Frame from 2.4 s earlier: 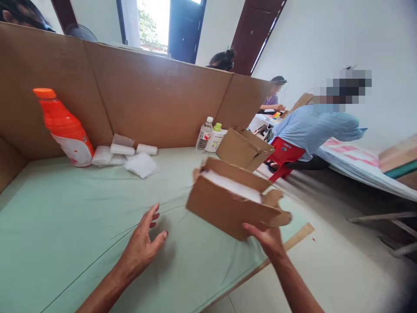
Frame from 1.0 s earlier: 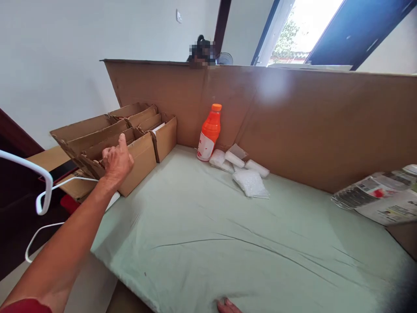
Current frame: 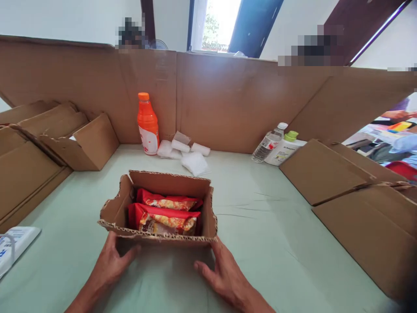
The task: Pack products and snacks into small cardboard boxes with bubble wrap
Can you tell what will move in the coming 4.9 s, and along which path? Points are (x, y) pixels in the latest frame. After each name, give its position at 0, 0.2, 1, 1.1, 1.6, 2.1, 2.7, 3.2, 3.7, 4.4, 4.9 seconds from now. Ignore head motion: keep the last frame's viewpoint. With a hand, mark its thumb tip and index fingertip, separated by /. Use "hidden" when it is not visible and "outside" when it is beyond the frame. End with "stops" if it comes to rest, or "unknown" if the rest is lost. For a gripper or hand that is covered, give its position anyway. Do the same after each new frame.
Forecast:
cardboard box with red snack packs: (163, 213) (155, 191) (156, 188) (155, 188) (153, 191) (153, 191) (153, 191) (153, 191) (153, 191) (160, 189) (157, 187)
bubble wrap sheet: (195, 163) (195, 163) (203, 153) (214, 146) (227, 227) (223, 259) (212, 262) (210, 276) (198, 286) (216, 189) (146, 197)
left hand: (139, 238)/(128, 222) (143, 216)/(128, 204) (144, 212)/(129, 205) (145, 213)/(130, 205) (134, 230)/(106, 210) (184, 299)/(207, 276) (194, 273)/(192, 243) (194, 291)/(203, 266) (187, 289)/(176, 253) (125, 209)/(126, 186) (126, 213)/(124, 191)
right hand: (197, 259)/(198, 224) (195, 223)/(189, 197) (212, 141)/(211, 144) (228, 139)/(227, 142) (243, 239)/(243, 228) (239, 272)/(236, 253) outside/(235, 309) (229, 302)/(219, 288) (209, 295)/(203, 284) (224, 198)/(223, 199) (160, 194)/(162, 202)

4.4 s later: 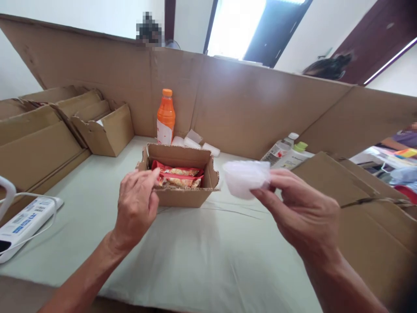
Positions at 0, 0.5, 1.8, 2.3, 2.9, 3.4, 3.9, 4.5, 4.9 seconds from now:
cardboard box with red snack packs: (179, 178) (175, 175) (202, 221) (310, 211) (295, 181) stops
cardboard box with white product: (106, 130) (106, 130) (106, 130) (106, 130) (106, 130) (106, 130) (114, 157) (128, 201) (130, 205)
bubble wrap sheet: (245, 177) (167, 184) (204, 238) hidden hidden hidden hidden hidden hidden
left hand: (153, 190)/(162, 168) (153, 194)/(160, 172) (172, 238)/(166, 227) (198, 265)/(203, 251) (199, 264)/(209, 255) (170, 223)/(178, 214) unknown
right hand: (250, 187)/(248, 188) (179, 183)/(181, 190) unknown

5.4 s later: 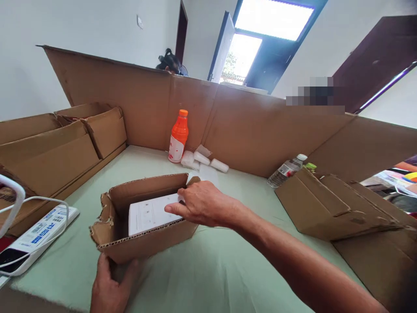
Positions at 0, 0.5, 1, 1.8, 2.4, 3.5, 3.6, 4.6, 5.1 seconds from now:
cardboard box with white product: (147, 222) (147, 220) (141, 222) (165, 220) (150, 219) (170, 196) stops
white product box: (155, 214) (156, 218) (148, 219) (141, 213) (148, 214) (173, 184) stops
bubble wrap sheet: hidden hidden hidden hidden hidden (235, 175) (244, 177) (213, 232) (214, 232)
left hand: (134, 254)/(118, 245) (131, 258)/(115, 246) (129, 259)/(113, 247) (134, 258)/(126, 251) (132, 259)/(119, 249) (153, 225)/(135, 207) (165, 239)/(148, 216) (217, 281)/(208, 260) (212, 285)/(209, 254)
right hand: (167, 207)/(190, 210) (177, 207)/(182, 202) (176, 210)/(175, 195) (156, 228)/(138, 202) (203, 227)/(198, 216) (256, 173)/(250, 173) (271, 184)/(265, 185) (241, 234)/(236, 220) (233, 262)/(225, 250)

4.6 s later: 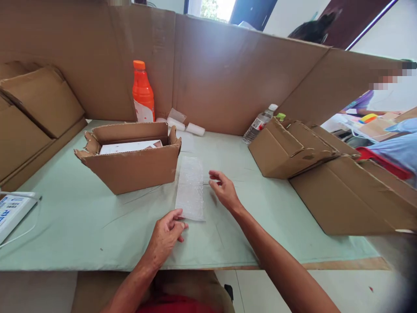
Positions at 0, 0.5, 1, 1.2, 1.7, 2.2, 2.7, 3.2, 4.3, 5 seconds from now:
bubble wrap sheet: (190, 189) (192, 189) (194, 184) (189, 189) (194, 215) (194, 227) (187, 224) (187, 242) hidden hidden
left hand: (185, 221)/(183, 210) (180, 225)/(178, 203) (180, 208)/(190, 202) (179, 211)/(189, 208) (178, 228)/(182, 213) (181, 237)/(191, 227) (176, 234)/(167, 210) (183, 241)/(175, 213) (115, 166)/(114, 149) (114, 184)/(85, 162)
right hand: (211, 184)/(208, 173) (203, 206)/(197, 199) (197, 216)/(194, 205) (200, 210)/(193, 207) (203, 226)/(199, 219) (201, 241)/(195, 233) (197, 236)/(190, 230) (200, 245)/(194, 235) (171, 140)/(171, 142) (181, 126)/(183, 133)

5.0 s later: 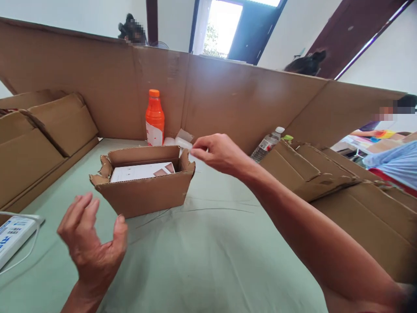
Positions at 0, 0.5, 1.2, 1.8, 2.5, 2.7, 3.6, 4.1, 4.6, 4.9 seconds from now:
bubble wrap sheet: hidden (192, 160) (207, 192) (207, 192) (207, 192) (207, 192) (205, 192) (215, 201) stops
long rolled bubble wrap strip: (184, 140) (184, 140) hidden hidden (195, 144) (217, 152) (172, 237) (181, 246) (210, 269) (224, 235)
left hand: (122, 213)/(99, 193) (132, 237)/(128, 219) (131, 235)/(131, 223) (131, 238)/(136, 227) (130, 238)/(133, 230) (135, 243)/(137, 233) (170, 257)/(159, 228) (171, 257)/(170, 238) (206, 279)/(206, 275) (217, 278)/(204, 242)
right hand: (194, 153)/(194, 159) (199, 172)/(196, 169) (205, 161)/(201, 164) (185, 177)/(187, 182) (213, 140)/(204, 133) (246, 151)/(242, 143) (213, 210)/(208, 209) (190, 242)/(181, 223) (234, 229)/(230, 240) (242, 192)/(241, 200)

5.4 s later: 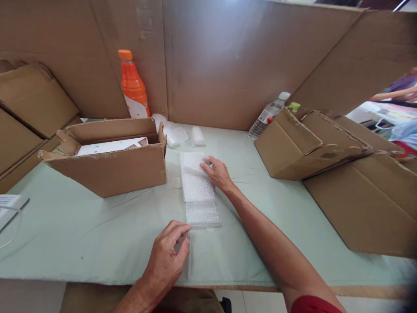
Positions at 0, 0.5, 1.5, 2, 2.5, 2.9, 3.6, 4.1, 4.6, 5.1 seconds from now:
bubble wrap sheet: (194, 176) (194, 176) (192, 175) (193, 203) (190, 216) (191, 214) (186, 202) (185, 230) (190, 240) (171, 253)
long rolled bubble wrap strip: (200, 196) (197, 197) (195, 185) (194, 207) (194, 220) (194, 218) (190, 205) (188, 231) (193, 237) (178, 244)
left hand: (186, 238)/(193, 231) (178, 215)/(195, 200) (186, 182)/(186, 172) (182, 227)/(191, 211) (183, 243)/(194, 238) (184, 246)/(196, 240) (183, 214)/(189, 200) (173, 249)/(183, 229) (177, 221)/(179, 211) (185, 265)/(184, 239)
right hand: (201, 164)/(201, 164) (211, 229)/(201, 214) (204, 204)/(197, 195) (205, 221)/(195, 217) (199, 216)/(187, 210) (201, 195)/(194, 189) (205, 236)/(196, 227) (200, 247)/(189, 236) (197, 229)/(198, 222) (195, 248)/(195, 239)

